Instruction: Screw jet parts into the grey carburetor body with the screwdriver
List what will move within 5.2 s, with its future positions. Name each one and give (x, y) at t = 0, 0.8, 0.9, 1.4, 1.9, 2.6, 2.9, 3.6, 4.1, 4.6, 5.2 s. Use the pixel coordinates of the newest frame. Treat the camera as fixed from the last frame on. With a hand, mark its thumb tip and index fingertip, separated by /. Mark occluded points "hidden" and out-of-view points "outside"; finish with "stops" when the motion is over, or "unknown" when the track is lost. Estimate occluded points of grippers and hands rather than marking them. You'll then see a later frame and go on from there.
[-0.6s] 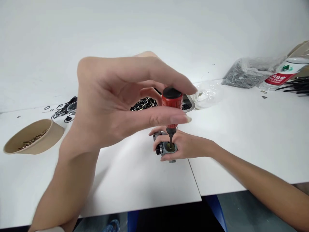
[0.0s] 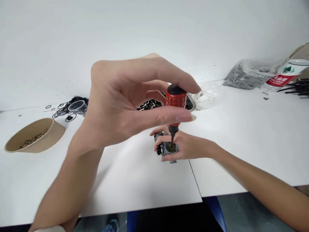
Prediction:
red-handled screwdriver: (174, 115) (174, 115) (173, 116) (175, 116) (174, 115) (176, 116) (177, 115) (175, 118) (174, 113) (165, 116) (171, 114)
left hand: (192, 117)/(205, 86) (194, 121)/(211, 80) (188, 113)/(206, 71) (190, 115)/(214, 82) (192, 121)/(214, 87) (191, 117)/(212, 82) (179, 109)/(210, 83) (189, 119)/(208, 79) (182, 102)/(200, 77) (180, 107)/(188, 79) (182, 102)/(197, 79)

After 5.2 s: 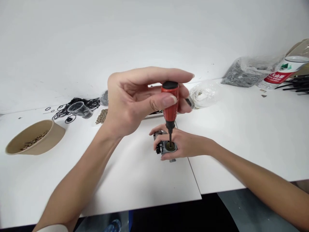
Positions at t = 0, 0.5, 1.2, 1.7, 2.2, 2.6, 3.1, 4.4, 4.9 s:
red-handled screwdriver: (170, 112) (174, 113) (175, 114) (174, 113) (173, 114) (173, 115) (172, 116) (173, 114) (181, 118)
left hand: (180, 101)/(194, 78) (183, 106)/(207, 74) (189, 113)/(200, 82) (181, 111)/(197, 83) (184, 111)/(197, 84) (181, 114)/(202, 83) (184, 115)/(204, 85) (186, 107)/(218, 79) (185, 110)/(223, 79)

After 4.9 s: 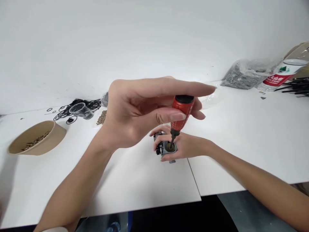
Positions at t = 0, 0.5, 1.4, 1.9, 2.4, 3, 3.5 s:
red-handled screwdriver: (179, 121) (172, 119) (172, 120) (179, 123) (174, 120) hidden hidden
grey carburetor body: (167, 147) (167, 147) (167, 148) (167, 148) (167, 147) (164, 147) (231, 123)
left hand: (183, 114)/(217, 86) (180, 113)/(193, 86) (185, 127)/(200, 94) (183, 116)/(212, 92) (187, 122)/(203, 89) unknown
right hand: (162, 162)/(156, 152) (162, 162)/(156, 152) (162, 163)/(156, 152) (163, 162)/(155, 152) (163, 161)/(155, 152) (168, 157)/(164, 146) (239, 125)/(231, 118)

